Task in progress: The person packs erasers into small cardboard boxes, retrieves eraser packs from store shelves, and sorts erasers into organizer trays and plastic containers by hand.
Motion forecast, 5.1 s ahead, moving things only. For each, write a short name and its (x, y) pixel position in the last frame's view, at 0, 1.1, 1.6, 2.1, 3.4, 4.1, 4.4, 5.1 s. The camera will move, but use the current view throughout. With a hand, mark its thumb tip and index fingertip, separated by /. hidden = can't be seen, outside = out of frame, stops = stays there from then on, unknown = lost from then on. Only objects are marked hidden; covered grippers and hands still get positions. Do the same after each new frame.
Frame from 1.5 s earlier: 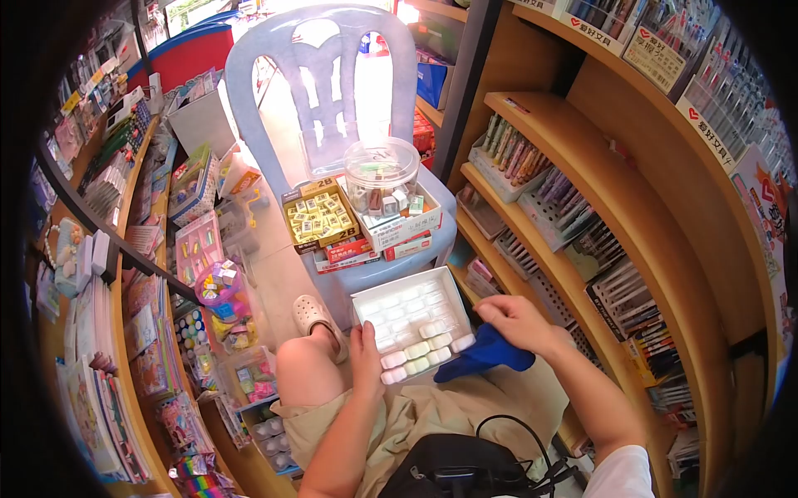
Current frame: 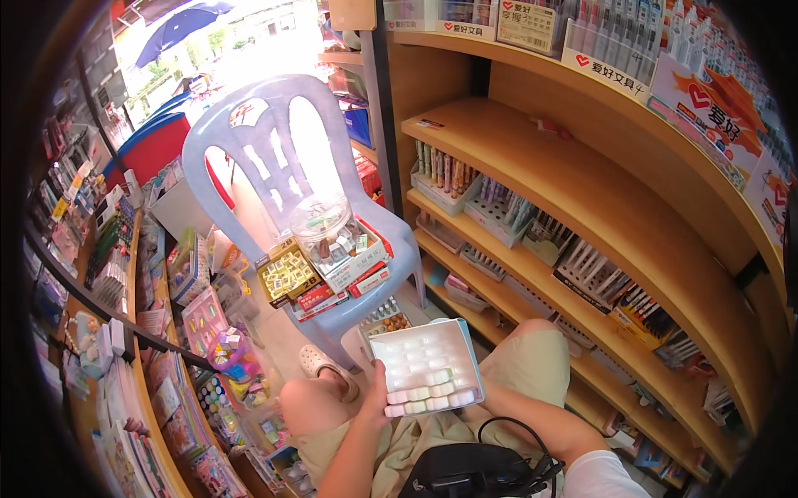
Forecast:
white box of pastel erasers: (426, 367) (565, 359) (652, 450) (586, 497) (599, 497) (596, 492) (596, 492) hidden
blue cloth: hidden (482, 375) (455, 397) (463, 399) (454, 388) (474, 392) (483, 394) (439, 350)
left hand: (377, 359)/(403, 359) (446, 373)/(455, 371) (403, 351)/(411, 354) (415, 356)/(423, 357) (419, 369)/(432, 364) unknown
right hand: (432, 359)/(417, 364) (607, 331)/(593, 330) (671, 457)/(661, 450) outside (609, 476)/(610, 476) unknown

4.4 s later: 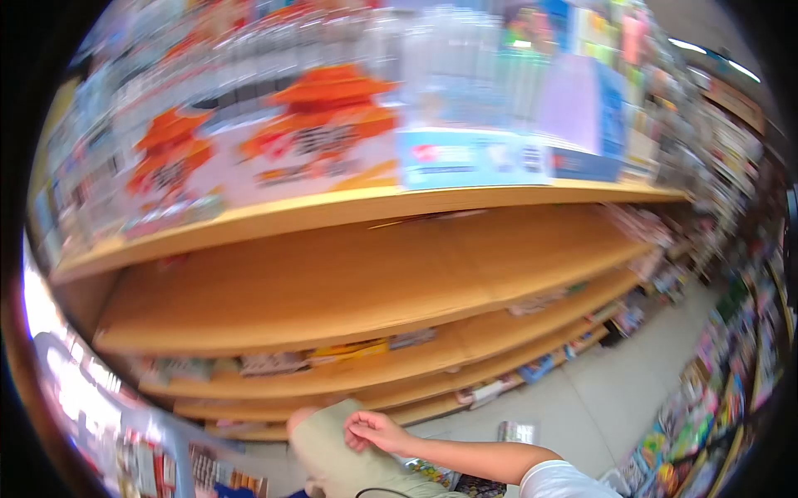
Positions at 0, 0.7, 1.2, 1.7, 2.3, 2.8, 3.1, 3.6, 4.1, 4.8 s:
blue cloth: (297, 494) (223, 495) (220, 495) (201, 484) (214, 473) (201, 466) (206, 491) (230, 478) (239, 468) (247, 479)
clear round tub of erasers: (116, 455) (116, 455) (116, 455) (116, 455) (105, 451) (187, 493) outside outside (225, 491) (206, 484)
clear round plastic lid: (100, 447) (100, 447) (100, 447) (100, 447) (95, 441) (172, 485) (178, 490) (189, 497) (196, 486) (191, 480)
left hand: (221, 497)/(215, 491) (205, 495)/(194, 485) (186, 487)/(183, 482) unknown
right hand: (352, 426)/(345, 429) (227, 485)/(221, 488) outside (191, 494)/(182, 491) (199, 476)/(192, 474) (194, 467)/(181, 454) outside (198, 475)/(191, 475) (214, 463)/(208, 472) (224, 490)/(209, 469)

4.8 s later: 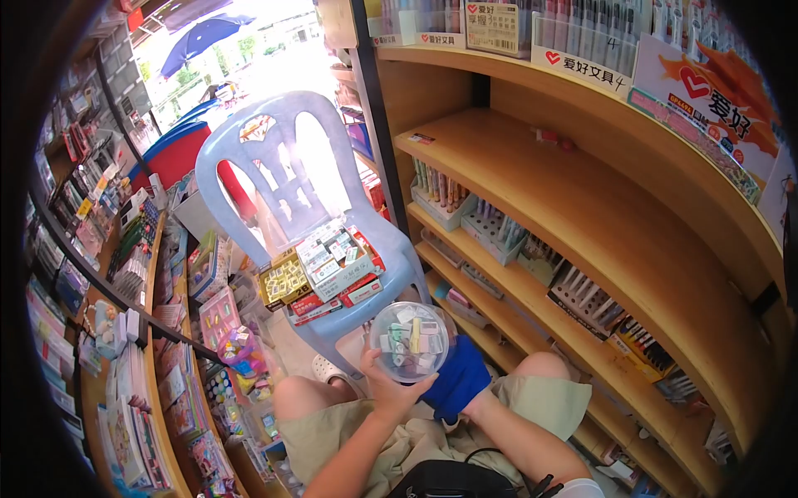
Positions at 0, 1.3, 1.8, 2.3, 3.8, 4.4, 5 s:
blue cloth: (459, 378) (496, 363) (510, 369) (508, 363) (503, 369) (497, 366) (447, 382)
clear round tub of erasers: (409, 346) (449, 353) (466, 360) (468, 366) (460, 361) (452, 359) (399, 378)
clear round plastic lid: (409, 340) (389, 367) (385, 382) (379, 386) (345, 351) (296, 260) (285, 272)
left hand: (429, 375)/(377, 349) (352, 351)/(394, 341) (343, 374)/(391, 351) (336, 378)/(388, 353) (298, 343)/(341, 322) (287, 262)/(296, 263) (374, 362)/(401, 356)
right hand: (426, 369)/(427, 336) (473, 334)/(457, 318) (478, 330)/(445, 331) (468, 330)/(435, 335) (481, 335)/(447, 333) (468, 341)/(438, 335) (407, 400)/(405, 361)

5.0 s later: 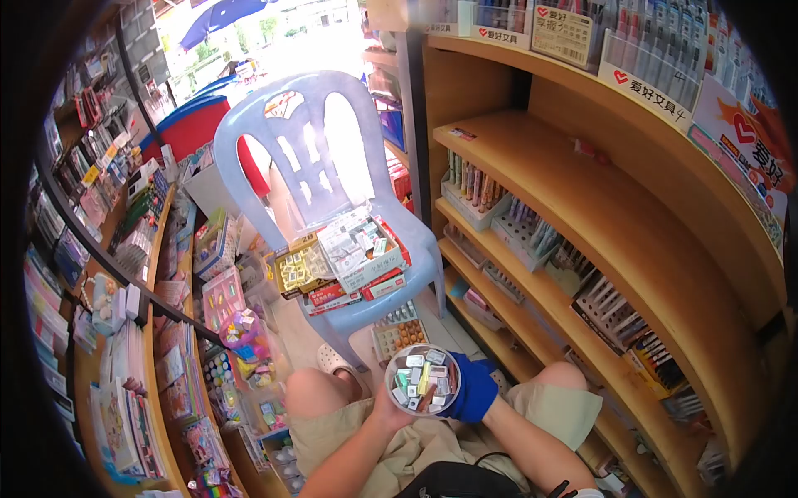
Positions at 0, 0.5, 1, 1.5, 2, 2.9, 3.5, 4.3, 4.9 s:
blue cloth: (473, 387) (484, 370) (467, 389) (486, 402) (486, 415) (482, 407) (474, 410) (461, 395) (472, 404)
clear round tub of erasers: (421, 380) (435, 385) (432, 376) (449, 393) (450, 404) (448, 395) (450, 389) (454, 372) (430, 381)
left hand: (397, 361)/(424, 357) (386, 367)/(434, 362) (417, 367)/(448, 361) (439, 375)/(475, 382) (442, 382)/(479, 387) (435, 381)/(474, 384) (430, 382)/(461, 378) (420, 375)/(458, 370) (397, 369)/(440, 364)
right hand: (430, 404)/(431, 363) (458, 363)/(465, 338) (445, 401)/(444, 384) (462, 411)/(476, 404) (459, 431)/(464, 422) (471, 421)/(472, 401) (442, 408)/(436, 398) (421, 403)/(423, 393) (438, 422)/(439, 404)

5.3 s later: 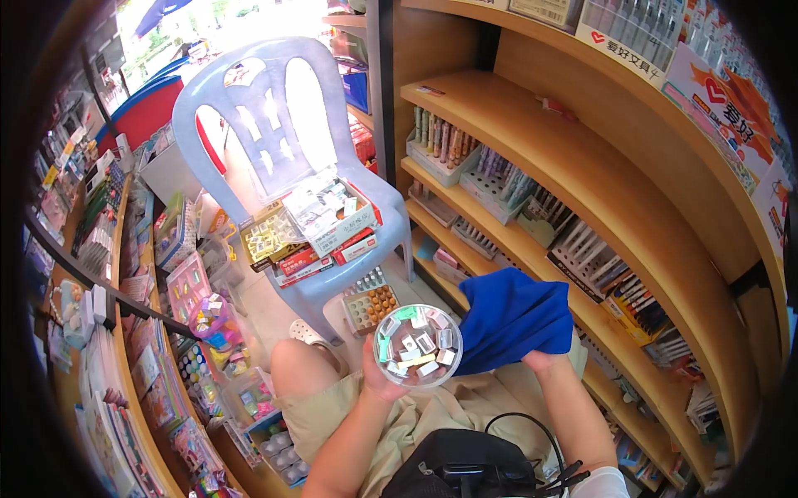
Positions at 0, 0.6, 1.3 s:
blue cloth: (512, 320) (477, 314) (496, 315)
clear round tub of erasers: (418, 346) (401, 340) (397, 331)
right hand: (545, 290)/(515, 282) (488, 291)/(469, 286) (459, 320)/(456, 309)

